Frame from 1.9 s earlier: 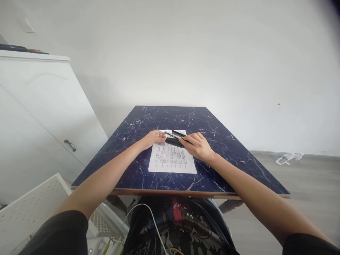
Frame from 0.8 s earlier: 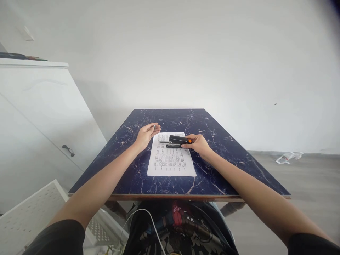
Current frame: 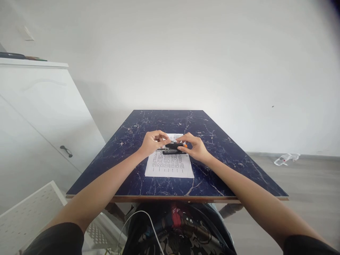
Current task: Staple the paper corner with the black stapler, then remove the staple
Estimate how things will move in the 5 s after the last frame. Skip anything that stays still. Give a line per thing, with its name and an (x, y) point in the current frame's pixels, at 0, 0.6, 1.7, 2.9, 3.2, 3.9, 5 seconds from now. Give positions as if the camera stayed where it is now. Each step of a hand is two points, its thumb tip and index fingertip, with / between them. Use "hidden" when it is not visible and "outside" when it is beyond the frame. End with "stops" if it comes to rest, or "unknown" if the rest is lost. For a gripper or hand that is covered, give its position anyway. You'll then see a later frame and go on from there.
small silver staple strip: (172, 140) (175, 147) (175, 146) (137, 127) (137, 128) (138, 126) (157, 127)
small silver staple strip: hidden hidden (178, 146) (195, 138) (196, 134) (200, 133) (200, 135)
left hand: (171, 142)/(169, 140) (175, 146)/(174, 145) (174, 149)/(174, 145) (138, 129)/(137, 126) (136, 130)/(138, 128) (136, 127)/(138, 126) (159, 125)/(156, 130)
right hand: (179, 148)/(177, 142) (177, 151)/(176, 148) (178, 149)/(177, 147) (196, 139)/(194, 137) (198, 138)/(195, 132) (201, 138)/(196, 132) (201, 138)/(195, 135)

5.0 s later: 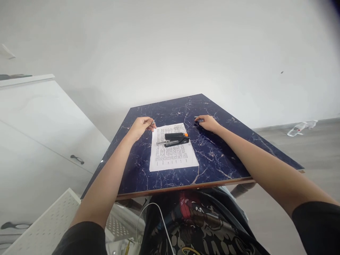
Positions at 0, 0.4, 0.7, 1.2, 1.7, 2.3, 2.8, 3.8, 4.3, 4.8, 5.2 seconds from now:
small silver staple strip: (153, 122) (157, 130) (154, 127) (161, 137) (164, 141) (163, 141) (163, 141) hidden hidden hidden hidden
left hand: (154, 119)/(153, 125) (158, 130)/(155, 130) (154, 127)/(152, 126) (162, 140)/(161, 138) (163, 144)/(164, 140) (163, 145)/(164, 141) (162, 146)/(163, 141) (159, 146)/(160, 142) (157, 144)/(159, 140) (157, 145)/(160, 141) (160, 144)/(160, 140)
right hand: (202, 124)/(195, 121) (201, 124)/(195, 123) (201, 124)/(195, 123) (200, 125)/(195, 123) (199, 125)/(195, 123) (199, 125)/(195, 124) (199, 125)/(195, 124) (199, 125)/(194, 124) (191, 135)/(188, 131) (191, 139)/(187, 135) (190, 139)/(187, 135)

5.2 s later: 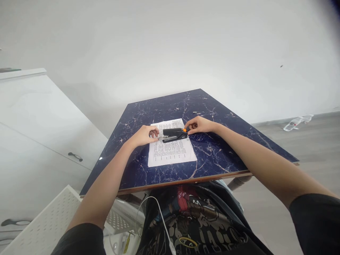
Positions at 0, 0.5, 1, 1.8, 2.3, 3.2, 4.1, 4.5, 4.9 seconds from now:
black stapler with orange button: (175, 135) (175, 135) (175, 135) (175, 134) (176, 134) (175, 134) (172, 135) (172, 135) (200, 120)
left hand: (158, 140)/(158, 136) (158, 140)/(153, 142) (161, 138)/(153, 143) (164, 138)/(156, 142) (164, 138)/(158, 142) (164, 138)/(158, 142) (155, 131)/(158, 125) (155, 131)/(158, 124) (154, 130)/(157, 127)
right hand: (189, 134)/(185, 131) (188, 134)/(197, 131) (187, 134)/(198, 130) (187, 134)/(197, 130) (187, 135)/(196, 130) (187, 135)/(197, 130) (172, 128)/(172, 125) (172, 137)/(170, 131) (198, 120)/(195, 115)

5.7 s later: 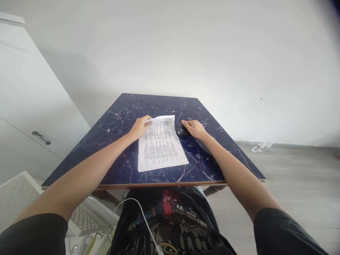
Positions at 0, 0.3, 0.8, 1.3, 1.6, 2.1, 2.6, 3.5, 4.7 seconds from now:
black stapler with orange button: (188, 130) (186, 132) (184, 133) (181, 134) (180, 135) (180, 135) (180, 135) (178, 137) (174, 136)
right hand: (182, 121)/(189, 130) (178, 122)/(188, 131) (178, 122)/(182, 131) (176, 124)/(178, 133) (174, 125)/(178, 135) (177, 125)/(179, 133) (177, 125)/(179, 134) (172, 129)/(176, 137) (169, 137)/(171, 135)

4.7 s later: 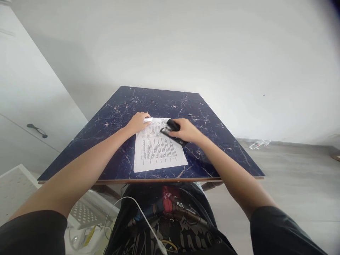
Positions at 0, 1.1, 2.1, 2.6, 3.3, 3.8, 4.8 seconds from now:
black stapler with orange button: (174, 132) hidden (163, 134) (163, 134) (163, 134) (162, 133) (163, 130)
printed white paper sheets: (159, 145) hidden (164, 136) (130, 138) (165, 137) stops
left hand: (150, 122)/(151, 119) (146, 116)/(146, 118) (116, 104)/(120, 107) (98, 108)/(102, 108) (121, 106)/(125, 108) (152, 126)/(155, 121) (146, 136)/(153, 127)

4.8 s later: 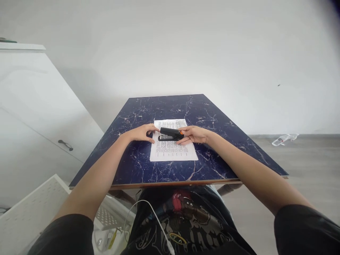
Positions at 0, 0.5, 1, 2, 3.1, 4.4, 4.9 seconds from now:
black stapler with orange button: (171, 135) (172, 134) (173, 131) (182, 117) (173, 128) (174, 133) (174, 133)
left hand: (155, 142)/(160, 132) (156, 140)/(158, 136) (160, 135)/(160, 134) (159, 142)/(161, 136) (173, 136)/(173, 136) (139, 121)/(141, 119) (147, 119)/(148, 120)
right hand: (181, 134)/(174, 132) (175, 139)/(175, 136) (180, 133)/(171, 134) (186, 122)/(186, 118) (175, 137)/(172, 136) (197, 122)/(194, 118) (197, 123)/(193, 121)

